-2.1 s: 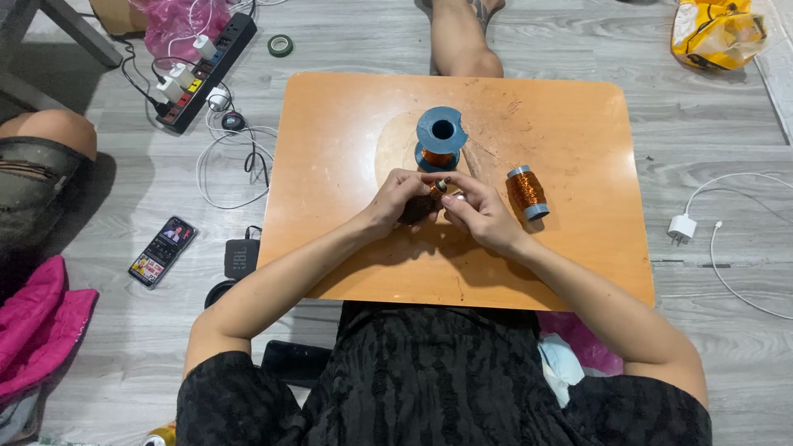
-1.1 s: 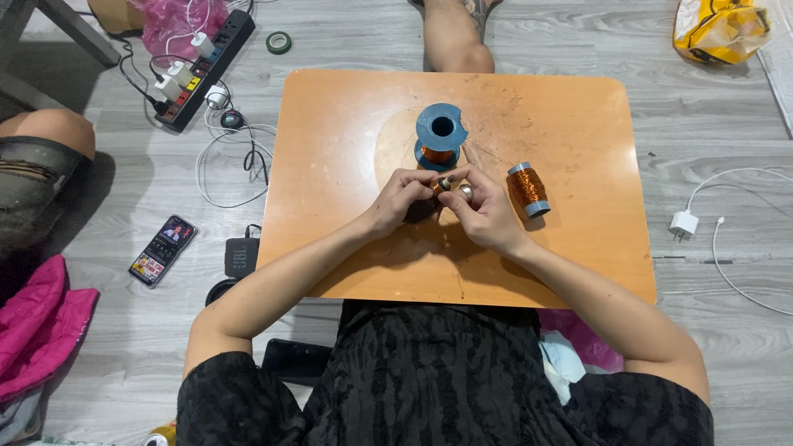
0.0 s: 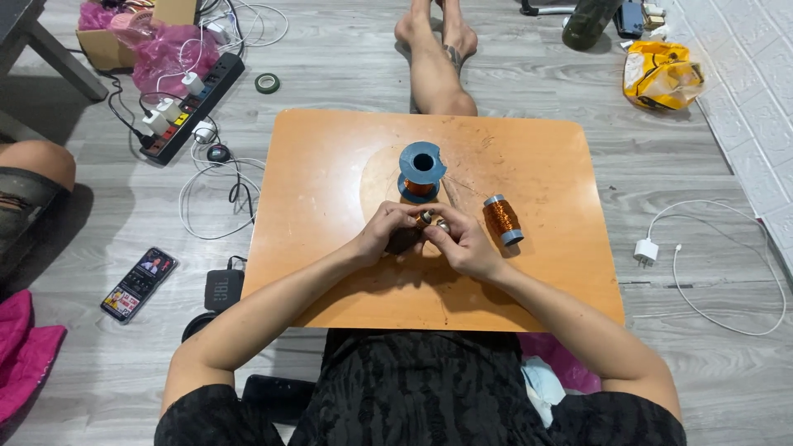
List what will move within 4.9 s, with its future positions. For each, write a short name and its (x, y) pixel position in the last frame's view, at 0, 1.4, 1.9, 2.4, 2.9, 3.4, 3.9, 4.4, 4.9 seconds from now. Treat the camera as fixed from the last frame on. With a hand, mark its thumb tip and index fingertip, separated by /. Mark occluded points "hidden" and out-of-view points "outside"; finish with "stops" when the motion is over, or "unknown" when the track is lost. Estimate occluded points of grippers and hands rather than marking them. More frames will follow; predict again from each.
motor armature with copper windings: (408, 233) (407, 233) (409, 232) (409, 231) (409, 231) (412, 234) (422, 231) stops
left hand: (414, 220)/(438, 226) (416, 218)/(416, 235) (415, 222)/(421, 233) (414, 219)/(415, 234) (418, 217)/(421, 220) (425, 212)/(435, 181) (423, 209)/(438, 188) (422, 216)/(439, 199) (423, 216)/(440, 198)
right hand: (426, 228)/(409, 205) (428, 226)/(413, 208) (428, 225)/(418, 213) (427, 223)/(409, 200) (431, 222)/(416, 201) (434, 213)/(421, 190) (442, 211)/(434, 186) (443, 219)/(436, 202) (441, 215)/(439, 191)

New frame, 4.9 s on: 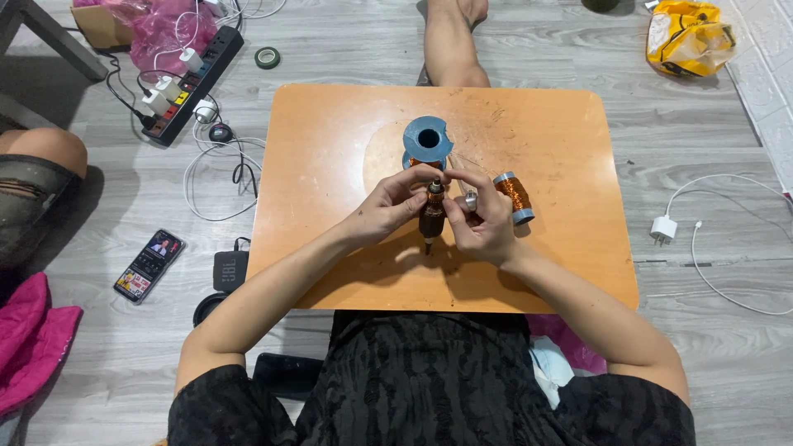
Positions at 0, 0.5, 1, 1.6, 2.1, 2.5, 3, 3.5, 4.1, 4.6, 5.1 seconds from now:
left hand: (429, 197)/(447, 178) (425, 185)/(438, 159) (429, 194)/(434, 180) (419, 182)/(431, 171) (416, 183)/(428, 172) (423, 190)/(438, 185) (424, 188)/(436, 177) (416, 181)/(432, 176) (419, 184)/(431, 173) (420, 184)/(434, 175) (422, 184)/(435, 177)
right hand: (448, 196)/(445, 171) (446, 192)/(440, 158) (439, 196)/(431, 164) (440, 196)/(430, 160) (438, 199)/(431, 161) (442, 199)/(433, 163) (439, 197)/(429, 156) (437, 198)/(425, 158) (436, 197)/(424, 156) (442, 197)/(429, 162) (441, 198)/(431, 162)

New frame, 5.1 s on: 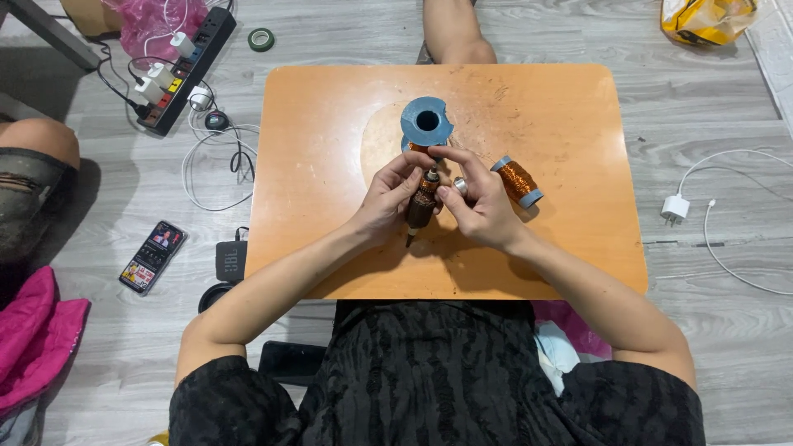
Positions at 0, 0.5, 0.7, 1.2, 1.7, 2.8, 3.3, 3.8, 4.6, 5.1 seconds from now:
motor armature with copper windings: (421, 206) (421, 208) (423, 209) (420, 216) (416, 219) (432, 213) (433, 211) (437, 205) stops
left hand: (424, 171)/(438, 163) (434, 187)/(442, 166) (432, 186)/(443, 170) (427, 196)/(443, 179) (420, 201)/(433, 180) (428, 199)/(435, 174) (426, 196)/(440, 166) (427, 190)/(442, 157) (427, 182)/(444, 149) (430, 187)/(439, 134)
right hand: (444, 185)/(433, 147) (446, 184)/(433, 144) (443, 186)/(428, 147) (438, 191)/(422, 154) (437, 193)/(422, 160) (441, 191)/(441, 191) (440, 187)/(441, 194) (443, 182)/(445, 185) (441, 177)/(447, 188) (443, 181)/(453, 190)

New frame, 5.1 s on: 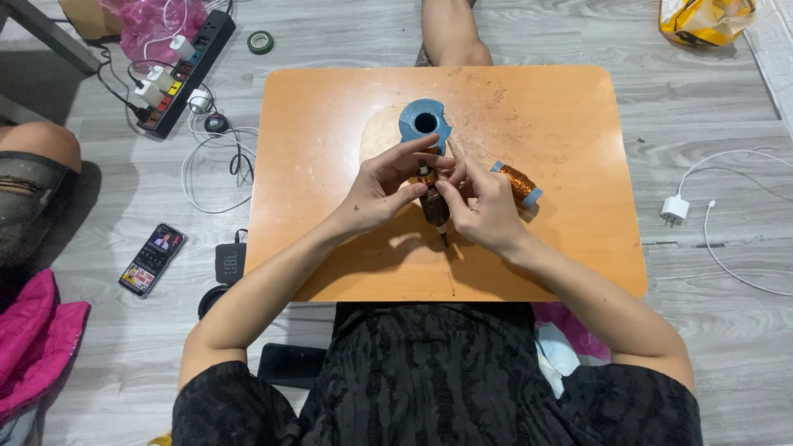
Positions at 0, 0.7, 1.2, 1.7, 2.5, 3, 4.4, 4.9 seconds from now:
left hand: (428, 188)/(437, 135) (436, 190)/(440, 135) (432, 182)/(432, 120) (431, 186)/(434, 136) (435, 189)/(443, 159) (443, 200)/(446, 168) (436, 192)/(439, 159) (428, 182)/(437, 152)
right hand: (442, 181)/(451, 191) (446, 173)/(452, 190) (449, 171)/(451, 187) (453, 174)/(448, 180) (449, 159)/(447, 168) (456, 170)/(454, 181) stops

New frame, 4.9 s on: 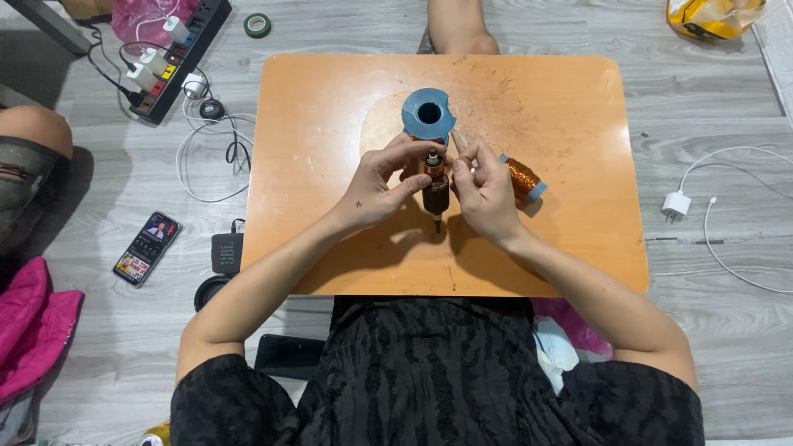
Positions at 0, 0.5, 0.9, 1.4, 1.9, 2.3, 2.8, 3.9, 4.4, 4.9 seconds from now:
motor armature with copper windings: (435, 191) (435, 191) (442, 195) (439, 195) (442, 195) (441, 195) (443, 199) (447, 198) (448, 200) (448, 191)
left hand: (432, 174)/(442, 142) (432, 173)/(447, 141) (439, 182)/(455, 156) (439, 189)/(444, 168) (428, 178)/(441, 154) (428, 180)/(441, 156) (428, 185)/(443, 166) (426, 179)/(445, 170) (430, 185)/(447, 173) (427, 176)/(436, 157)
right hand: (459, 161)/(455, 173) (455, 167)/(455, 181) (457, 167)/(450, 171) (452, 171)/(448, 178) (448, 167)/(452, 175) (447, 182)/(446, 183) (449, 185)/(448, 184) (453, 180)/(455, 180) (451, 178)/(453, 178) (451, 166)/(451, 169)

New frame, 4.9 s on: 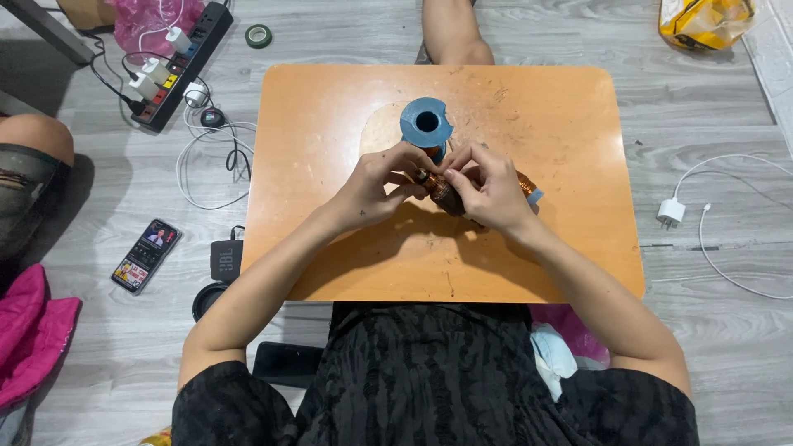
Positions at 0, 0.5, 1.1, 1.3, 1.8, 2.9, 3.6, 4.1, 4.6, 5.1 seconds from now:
left hand: (425, 181)/(434, 163) (429, 190)/(422, 164) (446, 193)/(442, 172) (440, 189)/(440, 165) (437, 184)/(446, 162) (432, 182)/(447, 165) (440, 190)/(444, 164) (440, 188)/(443, 162) (437, 185)/(444, 158) (432, 190)/(440, 172)
right hand: (448, 171)/(449, 174) (449, 168)/(453, 169) (452, 170)/(459, 171) (449, 169)/(457, 169) (451, 181)/(456, 177) (447, 171)/(456, 172) (440, 178)/(449, 177) (442, 179)/(450, 179) (441, 179)/(448, 182) (433, 184)/(443, 186)

